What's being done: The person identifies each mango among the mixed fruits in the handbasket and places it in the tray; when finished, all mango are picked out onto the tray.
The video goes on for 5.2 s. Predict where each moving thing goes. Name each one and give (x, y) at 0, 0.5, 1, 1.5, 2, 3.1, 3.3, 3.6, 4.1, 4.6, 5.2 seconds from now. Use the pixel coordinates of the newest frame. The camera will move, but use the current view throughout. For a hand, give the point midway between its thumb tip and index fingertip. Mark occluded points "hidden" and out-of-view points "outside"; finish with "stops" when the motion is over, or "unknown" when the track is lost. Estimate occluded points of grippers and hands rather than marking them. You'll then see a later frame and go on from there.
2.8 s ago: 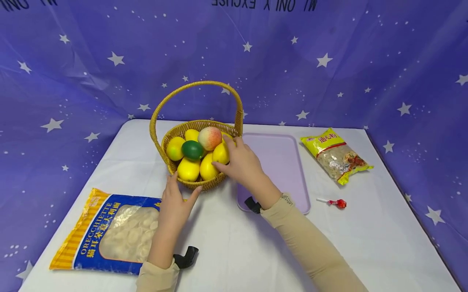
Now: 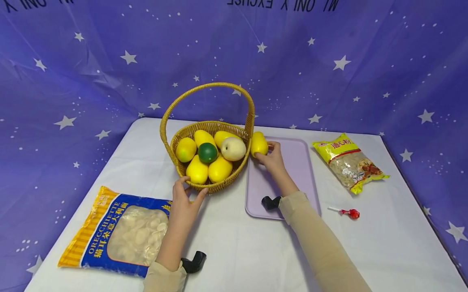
yellow mango: (220, 169) (220, 169) (220, 169) (220, 169) (217, 170) (213, 170) (214, 168) (215, 166) (221, 163) (252, 153) (286, 146)
right hand: (261, 149) (260, 149) (265, 147) (243, 150) (214, 168) (208, 173) (210, 171) (209, 167) (220, 160) (255, 152) (284, 146)

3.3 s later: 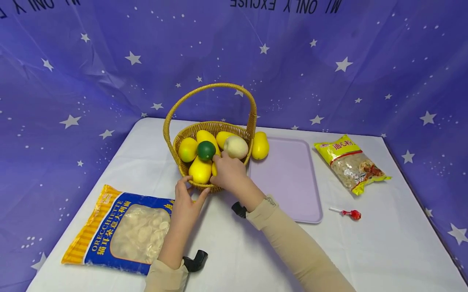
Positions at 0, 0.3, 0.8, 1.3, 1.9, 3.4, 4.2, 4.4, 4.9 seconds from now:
yellow mango: (216, 168) (218, 166) (223, 163) (254, 152) (288, 146) (277, 145) stops
right hand: (212, 171) (212, 166) (223, 159) (257, 151) (286, 146) (273, 150) (271, 150) (268, 148) (254, 145)

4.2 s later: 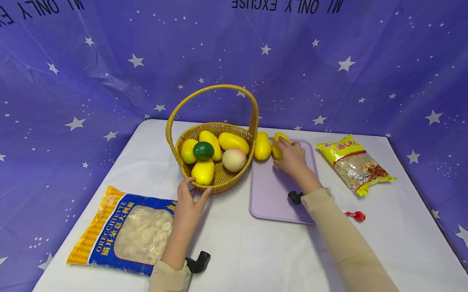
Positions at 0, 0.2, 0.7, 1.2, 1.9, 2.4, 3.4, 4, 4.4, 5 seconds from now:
yellow mango: (203, 171) (203, 171) (203, 171) (203, 171) (203, 170) (203, 170) (203, 172) (215, 161) (242, 148) (290, 137)
right hand: (273, 151) (270, 149) (256, 146) (220, 161) (203, 171) (201, 169) (204, 172) (219, 160) (246, 149) (294, 139)

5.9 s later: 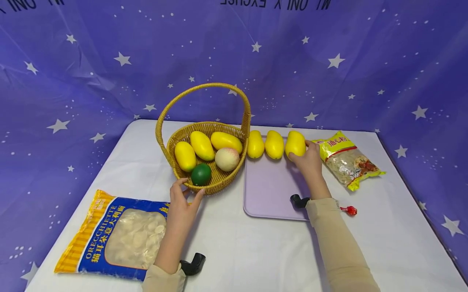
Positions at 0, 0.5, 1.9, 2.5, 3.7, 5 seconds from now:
right hand: (298, 147) (299, 147) (268, 134) (229, 135) (218, 138) (218, 135)

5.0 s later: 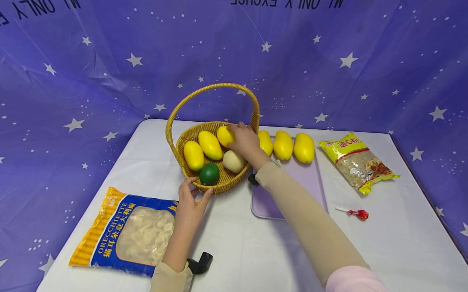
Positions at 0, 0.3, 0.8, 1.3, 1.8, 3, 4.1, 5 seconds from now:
yellow mango: (228, 137) (227, 132) (229, 128) (243, 138) (265, 154) (263, 178) stops
right hand: (226, 135) (225, 131) (227, 127) (242, 135) (266, 150) (265, 168) (265, 170) (267, 166)

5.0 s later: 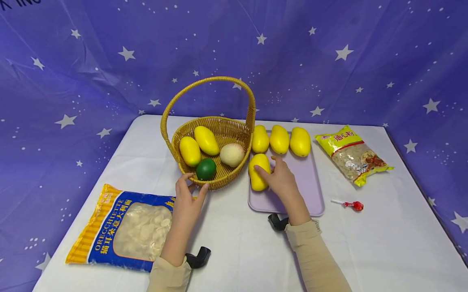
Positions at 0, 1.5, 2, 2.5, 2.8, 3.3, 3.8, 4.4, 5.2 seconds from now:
yellow mango: (206, 140) (205, 140) (205, 140) (204, 139) (204, 138) (204, 137) (208, 126) (233, 127) (296, 148)
right hand: (263, 161) (206, 133) (203, 135) (204, 138) (205, 139) (206, 137) (210, 127) (234, 130) (298, 154)

